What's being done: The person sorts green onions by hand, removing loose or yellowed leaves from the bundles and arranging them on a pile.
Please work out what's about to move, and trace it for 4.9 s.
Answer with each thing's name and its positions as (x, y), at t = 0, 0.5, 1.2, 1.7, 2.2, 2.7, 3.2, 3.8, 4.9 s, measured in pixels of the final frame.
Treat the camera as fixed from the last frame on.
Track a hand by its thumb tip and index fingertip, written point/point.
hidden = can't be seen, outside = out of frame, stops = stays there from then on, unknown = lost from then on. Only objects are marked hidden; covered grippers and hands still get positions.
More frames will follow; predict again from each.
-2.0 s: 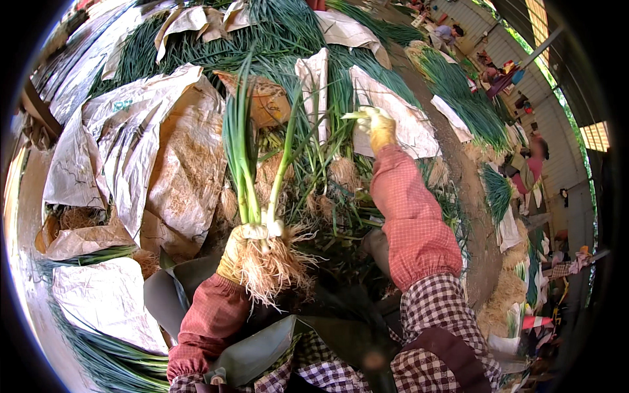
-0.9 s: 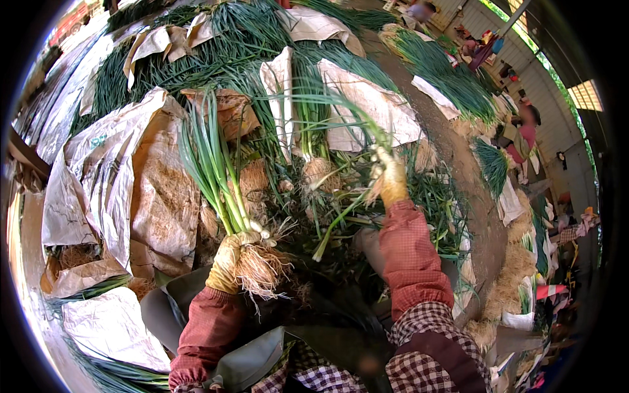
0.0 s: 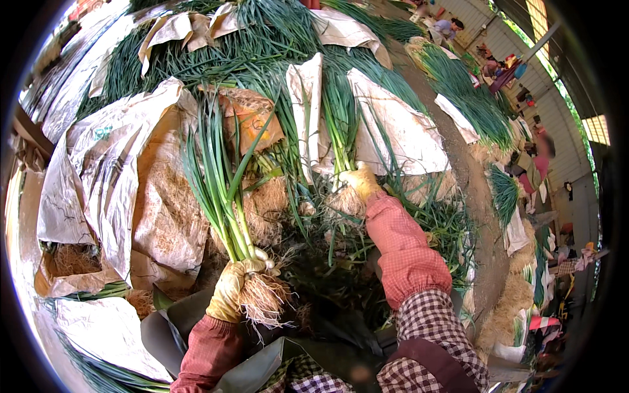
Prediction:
large bunch of green onions: (228, 211) (225, 221) (233, 225) (233, 227) (243, 227) (233, 234) (222, 225) (236, 216) (233, 231)
small bunch of green onions: (342, 140) (304, 162) (292, 182) (287, 194) (297, 182) stops
left hand: (262, 266)/(264, 257) (261, 264)/(260, 256) (274, 259)/(279, 258) (274, 265)/(274, 263) (284, 263)/(285, 263) (273, 267)/(272, 264) (253, 250)/(257, 250) (268, 249)/(274, 251) (267, 262)/(271, 260)
right hand: (339, 176)/(346, 170) (303, 215)/(317, 192) (274, 230)/(272, 231) (279, 221)/(273, 218) (286, 243)/(282, 239) (304, 232)/(306, 230) (260, 229)/(268, 230) (292, 223)/(295, 225) (316, 230)/(309, 226)

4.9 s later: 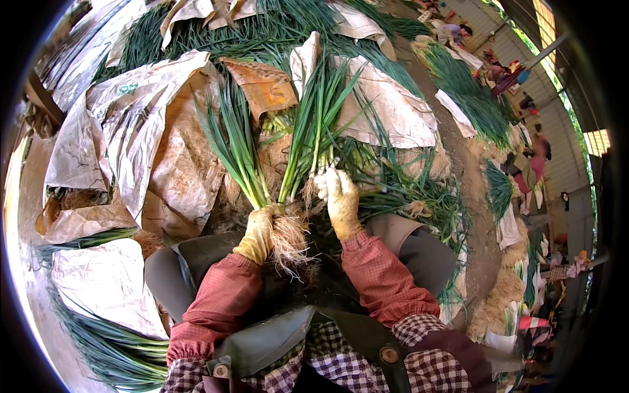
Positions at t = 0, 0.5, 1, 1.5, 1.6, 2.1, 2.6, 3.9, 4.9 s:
large bunch of green onions: (251, 177) (251, 178) (239, 185) (250, 174) (242, 176) (248, 172) (247, 175) (255, 180) (244, 175)
left hand: (279, 208)/(283, 207) (279, 212)/(285, 211) (267, 216)/(270, 216) (282, 206)/(283, 204) (275, 205)/(277, 202) (287, 206)/(290, 210) (281, 210)/(281, 212) (274, 214)/(274, 216) (265, 210)/(267, 211)
right hand: (329, 173)/(322, 171) (291, 193)/(281, 196) (278, 230)/(266, 232) (301, 189)/(297, 190) (300, 189)/(298, 191) (291, 204)/(294, 204) (322, 263)/(328, 261) (285, 226)/(291, 225) (298, 177)/(289, 185)

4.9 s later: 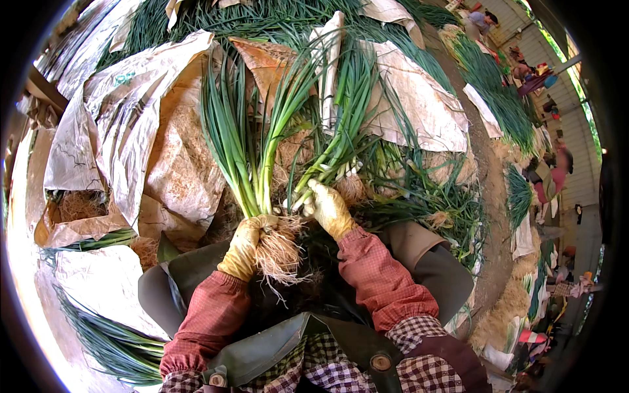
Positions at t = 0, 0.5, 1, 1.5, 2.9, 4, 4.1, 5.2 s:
large bunch of green onions: (252, 177) (266, 179) (268, 178) (276, 179) (270, 176) (240, 163) (241, 162) (277, 175)
small bunch of green onions: (346, 133) (355, 122) (355, 122) (355, 122) (355, 122) (355, 122) (355, 122) (334, 155)
left hand: (274, 218)/(276, 218) (285, 219)/(287, 217) (289, 224)/(287, 218) (294, 223)/(293, 219) (298, 234)/(303, 230) (264, 222)/(274, 211) (263, 211)/(269, 207) (292, 226)/(294, 226)
right hand: (314, 180)/(303, 188) (283, 246)/(281, 242) (308, 201)/(308, 192) (318, 224)/(337, 197) (405, 200)/(416, 196) (395, 109)/(389, 114) (379, 127)/(375, 139) (408, 149)/(395, 151)

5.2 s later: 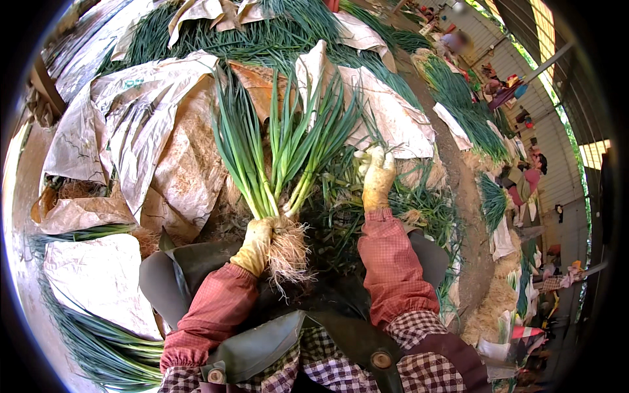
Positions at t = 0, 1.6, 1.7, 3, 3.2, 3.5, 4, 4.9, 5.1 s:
large bunch of green onions: (267, 177) (273, 172) (272, 173) (269, 175) (277, 176) (246, 161) (252, 178) (265, 182) (266, 183)
single green onion: hidden hidden hidden (346, 158) (336, 160) (320, 164) (323, 165) (341, 136) (341, 136)
left hand: (280, 222)/(282, 222) (285, 218)/(288, 213) (284, 220)/(286, 214) (285, 222)/(295, 219) (290, 228)/(299, 223) (259, 206)/(265, 195) (270, 220)/(278, 213) (278, 222)/(287, 212) (275, 225)/(285, 216)
right hand: (375, 148)/(365, 151) (308, 237)/(314, 235) (314, 222)/(320, 219) (338, 184)/(331, 191) (301, 179)/(303, 178) (354, 144)/(355, 146) (307, 183)/(306, 186) (300, 178)/(283, 184) (295, 186)/(278, 193)

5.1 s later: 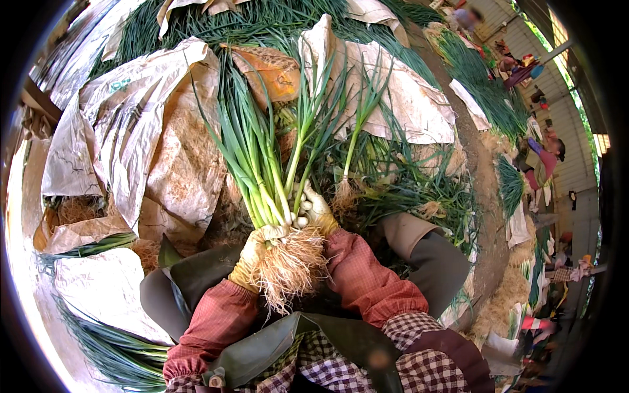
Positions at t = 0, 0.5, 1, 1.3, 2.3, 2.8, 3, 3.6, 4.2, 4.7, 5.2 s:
large bunch of green onions: (269, 182) (264, 179) (267, 178) (261, 186) (283, 213) (363, 177) (374, 137) (393, 110) (383, 111) (370, 110) (282, 183)
single green onion: (355, 133) (355, 133) (361, 133) (318, 166) hidden hidden hidden hidden hidden hidden hidden
left hand: (280, 232)/(292, 219) (281, 235)/(291, 223) (284, 226)/(293, 214) (278, 230)/(286, 224) (282, 266)/(295, 250) (300, 235)/(318, 215) (300, 252)/(324, 227) (148, 296)/(176, 315) (237, 207)/(224, 184) (250, 192)/(232, 172) (281, 262)/(275, 255)
right hand: (303, 181)/(285, 189) (294, 206)/(294, 194) (332, 172)/(337, 176) (295, 204)/(295, 205) (293, 184)/(266, 205) (373, 130)/(335, 119) (378, 92)/(354, 84) (410, 88)/(396, 87) (402, 84)/(388, 85) (371, 87)/(363, 88) (322, 120)/(304, 122)

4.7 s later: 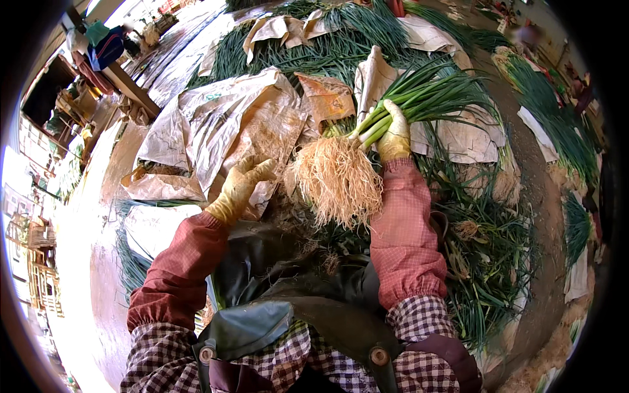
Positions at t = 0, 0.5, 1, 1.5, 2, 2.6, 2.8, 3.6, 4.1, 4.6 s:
large bunch of green onions: (378, 123) (300, 173) (268, 197) (119, 165) (149, 317) (162, 282) stops
left hand: (267, 170)/(264, 160) (287, 231)/(287, 228) (263, 250)/(270, 247) (92, 232)/(85, 218) (180, 334)/(178, 328) (207, 281)/(182, 285) (183, 292)/(176, 288) (130, 303)/(131, 306) (166, 300)/(164, 298) (154, 303)/(148, 307)
right hand: (379, 103)/(376, 105) (343, 133)/(337, 138) (295, 200)/(295, 205) (275, 42)/(264, 47) (313, 164)/(313, 170) (179, 232)/(175, 224) (192, 193)/(190, 190) (244, 154)/(239, 152) (269, 158)/(266, 155) (262, 164)/(260, 162)

